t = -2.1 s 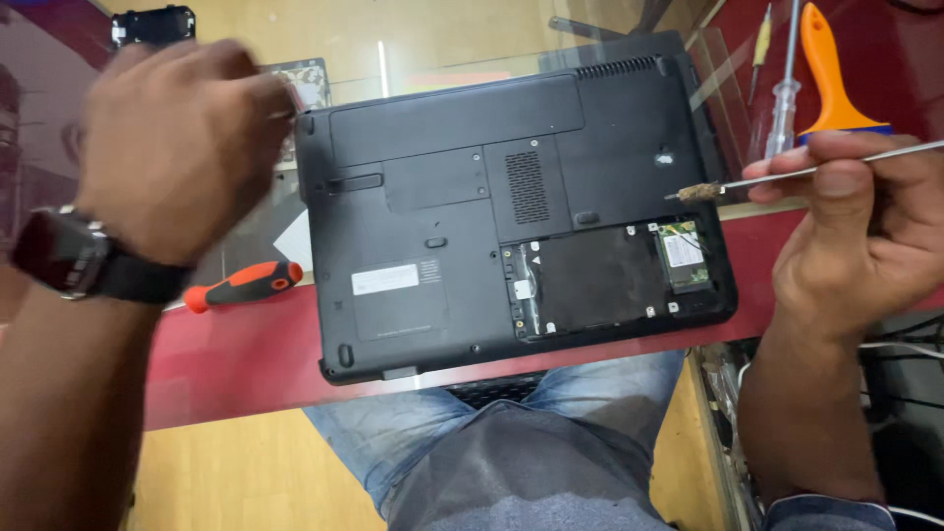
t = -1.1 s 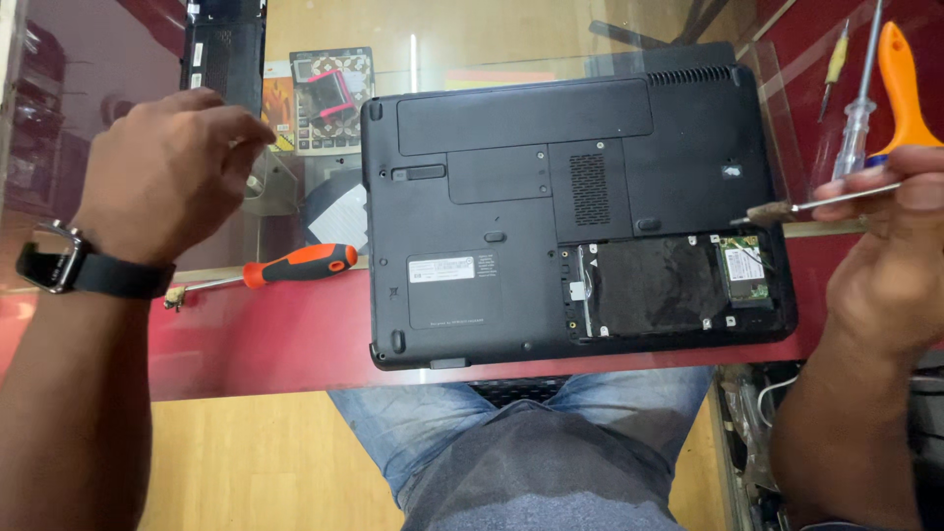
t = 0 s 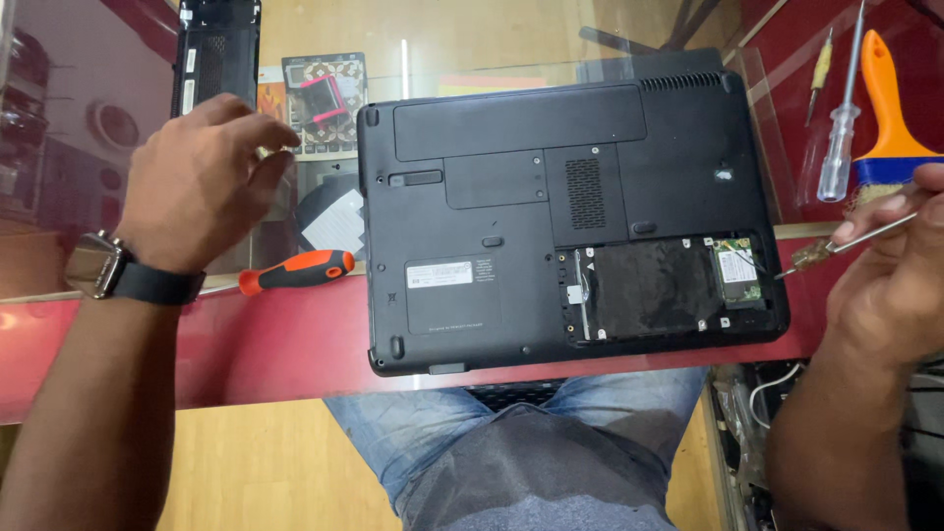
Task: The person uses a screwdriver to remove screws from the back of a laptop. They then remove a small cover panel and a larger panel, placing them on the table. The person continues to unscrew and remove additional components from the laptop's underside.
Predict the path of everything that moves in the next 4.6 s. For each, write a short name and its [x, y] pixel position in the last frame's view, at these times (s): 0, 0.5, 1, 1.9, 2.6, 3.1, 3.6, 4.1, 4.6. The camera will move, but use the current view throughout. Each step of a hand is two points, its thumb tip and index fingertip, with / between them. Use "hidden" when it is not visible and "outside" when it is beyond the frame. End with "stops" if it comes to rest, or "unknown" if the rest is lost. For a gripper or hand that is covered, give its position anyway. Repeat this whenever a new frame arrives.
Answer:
long black-handled screwdriver: [878, 232] [907, 216] outside [864, 259] [843, 243] [876, 243] outside outside outside
black vented cover panel: [218, 52] [218, 52] [218, 52] [218, 52] [218, 52] [230, 44] [222, 55] [434, 62] [658, 88]
left hand: [283, 168]/[291, 154] [328, 168]/[329, 167] [343, 141]/[347, 140] [578, 245]/[587, 242] [324, 155]/[314, 155] [270, 91]/[192, 62] [226, 80]/[181, 91] [361, 46]/[405, 45] [606, 128]/[540, 13]
right hand: [942, 210]/[923, 184] outside/[939, 192] outside [808, 257]/[797, 248] [884, 248]/[868, 232] [887, 247]/[876, 233] [942, 252]/[931, 239] outside [942, 246]/[895, 226]

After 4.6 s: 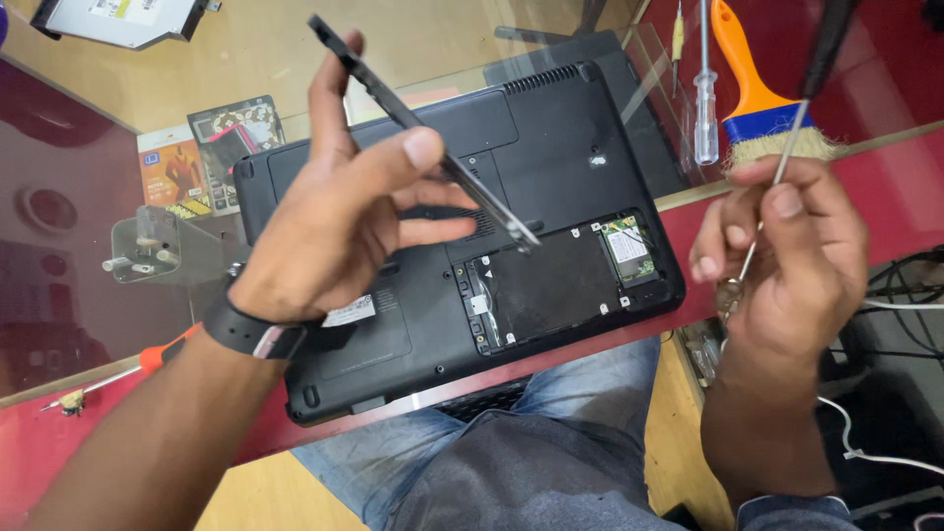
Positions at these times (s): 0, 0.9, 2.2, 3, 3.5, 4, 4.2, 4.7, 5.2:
long black-handled screwdriver: [789, 148] [650, 105] [697, 124] [704, 133] [746, 135] [766, 139] [865, 96] [792, 114] [813, 121]
black vented cover panel: [420, 133] [540, 173] [544, 254] [609, 289] [611, 216] [601, 195] [596, 202] [587, 234] [598, 225]
left hand: [433, 160]/[367, 54] [510, 181]/[439, 152] [480, 340]/[471, 221] [480, 308]/[565, 208] [519, 234]/[537, 79] [545, 196]/[561, 119] [536, 186]/[583, 139] [540, 209]/[581, 180] [576, 261]/[576, 166]
right hand: [775, 206]/[741, 192] [644, 250]/[648, 228] [665, 218]/[669, 198] [801, 220]/[705, 251] [683, 284]/[701, 259] [702, 241]/[714, 248] [789, 163]/[788, 160] [696, 215]/[716, 178] [697, 223]/[724, 192]

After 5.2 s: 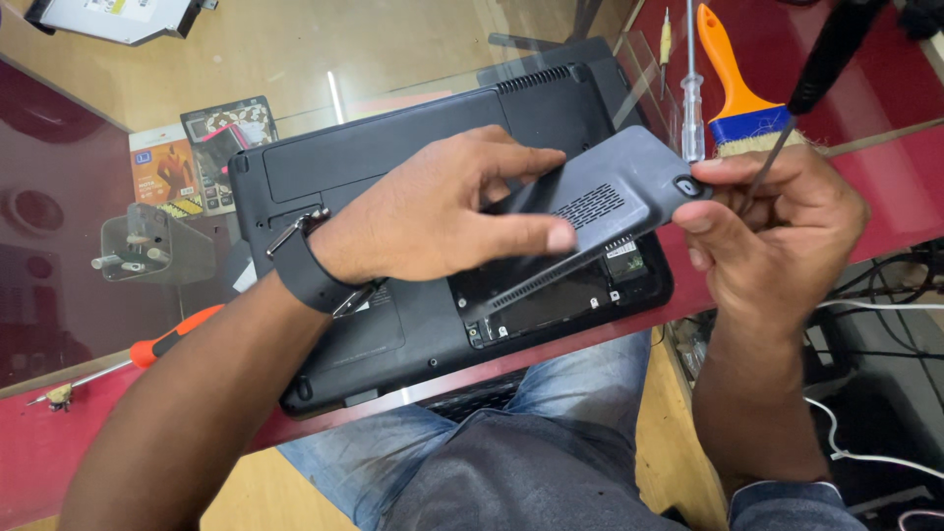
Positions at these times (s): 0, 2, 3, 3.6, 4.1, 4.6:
long black-handled screwdriver: [794, 118] hidden [801, 151] [799, 141] [786, 144] [785, 142]
black vented cover panel: [590, 218] [436, 169] stops
left hand: [568, 250]/[568, 162] [219, 240]/[198, 241] [189, 227]/[188, 227] [278, 205]/[266, 191] [382, 281]/[381, 272] [377, 258]/[381, 250]
right hand: [685, 216]/[710, 187] [770, 218]/[756, 216] [772, 202]/[744, 200] [767, 198]/[737, 196] [760, 197]/[729, 197] [759, 195]/[728, 196]

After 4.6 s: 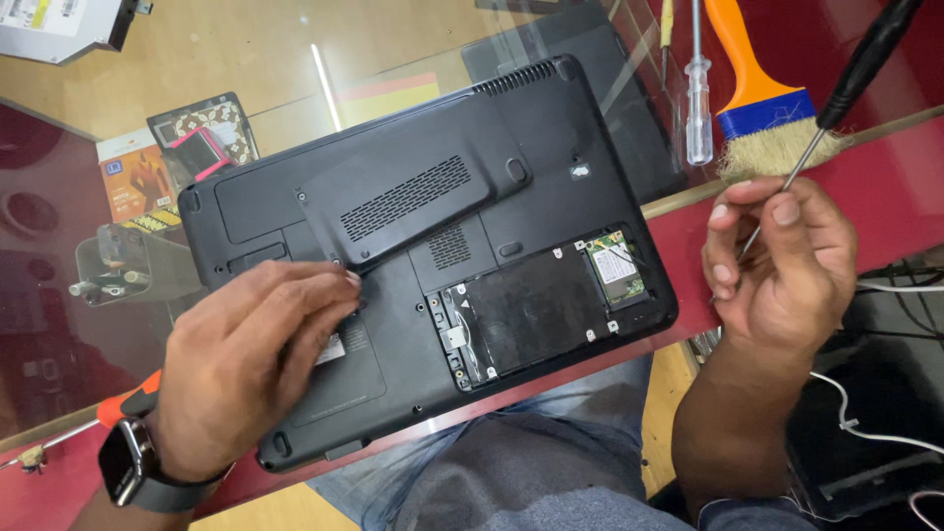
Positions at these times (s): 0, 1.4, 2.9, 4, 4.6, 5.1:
long black-handled screwdriver: [811, 148] [710, 302] [705, 261] [750, 149] [735, 156] [724, 154]
left hand: [347, 312]/[351, 302] [446, 270]/[474, 267] [485, 313]/[483, 264] [528, 377]/[536, 332] stops
right hand: [779, 210]/[742, 207] [683, 315]/[681, 281] [686, 263]/[678, 251] [691, 181]/[677, 181] [671, 190]/[659, 192] [624, 206]/[667, 212]

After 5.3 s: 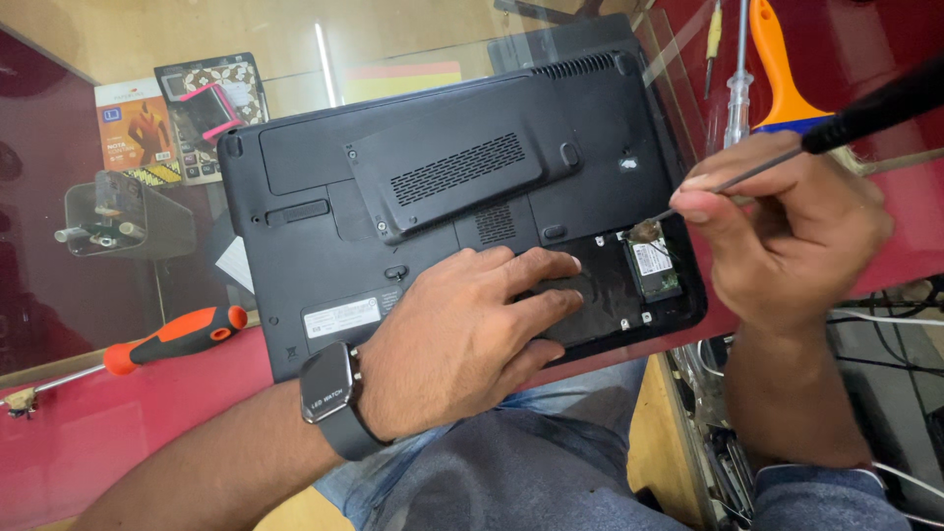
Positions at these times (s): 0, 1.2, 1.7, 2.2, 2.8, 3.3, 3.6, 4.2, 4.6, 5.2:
long black-handled screwdriver: [789, 155] [793, 120] [793, 123] [800, 111] [816, 174] [774, 268] [768, 274] [762, 297] [815, 182] [765, 35]
left hand: [563, 356]/[573, 313] [485, 259]/[542, 257] [486, 232]/[529, 232] [516, 254]/[536, 252] [544, 283]/[548, 261] [558, 299]/[565, 291] [559, 293]/[558, 282] [549, 279]/[544, 272] [553, 282]/[555, 247] [540, 288]/[540, 270]
right hand: [678, 196]/[722, 213] [689, 176]/[696, 176] [691, 179]/[690, 181] [711, 169]/[698, 166] [782, 181]/[770, 170] [733, 276]/[728, 265] [744, 279]/[744, 263] [716, 289]/[731, 274] [844, 178]/[839, 166] [717, 68]/[710, 75]

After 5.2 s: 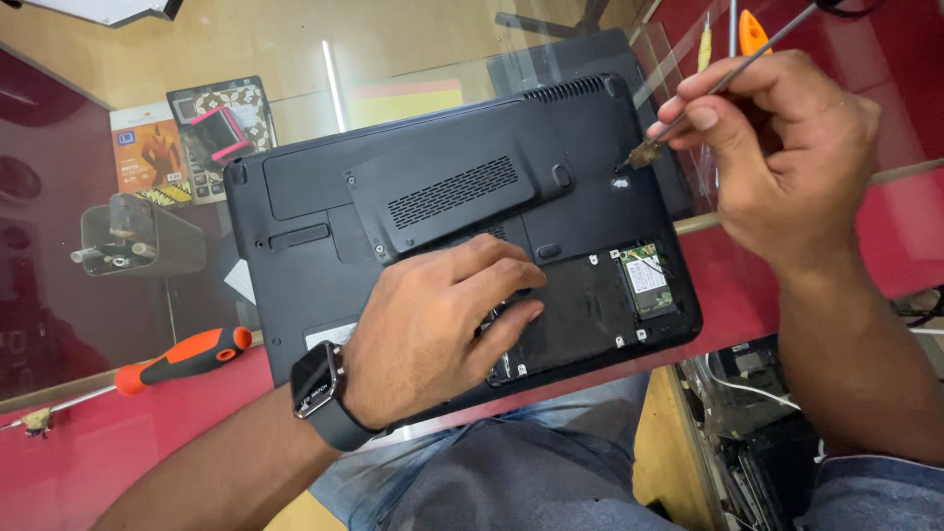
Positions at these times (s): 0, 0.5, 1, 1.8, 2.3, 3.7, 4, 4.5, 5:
long black-handled screwdriver: [745, 63] [752, 66] [757, 56] [812, 171] [791, 209] [803, 221] [762, 217] [799, 219] [839, 222]
black vented cover panel: [456, 187] [456, 187] [456, 187] [456, 187] [456, 187] [456, 187] [456, 187] [456, 187] [455, 147]
left hand: [534, 309]/[533, 291] [540, 312]/[536, 294] [538, 313]/[536, 293] [503, 264]/[530, 231] [123, 222]/[166, 204] [166, 244]/[192, 228] outside [177, 194]/[134, 148] [401, 220]/[363, 142]
right hand: [701, 94]/[694, 101] [661, 115]/[685, 122] [685, 90]/[707, 108] [806, 177]/[806, 164] [838, 202]/[831, 193] [818, 220]/[819, 217] [783, 233]/[774, 226] [843, 216]/[833, 207] [843, 223]/[837, 226]

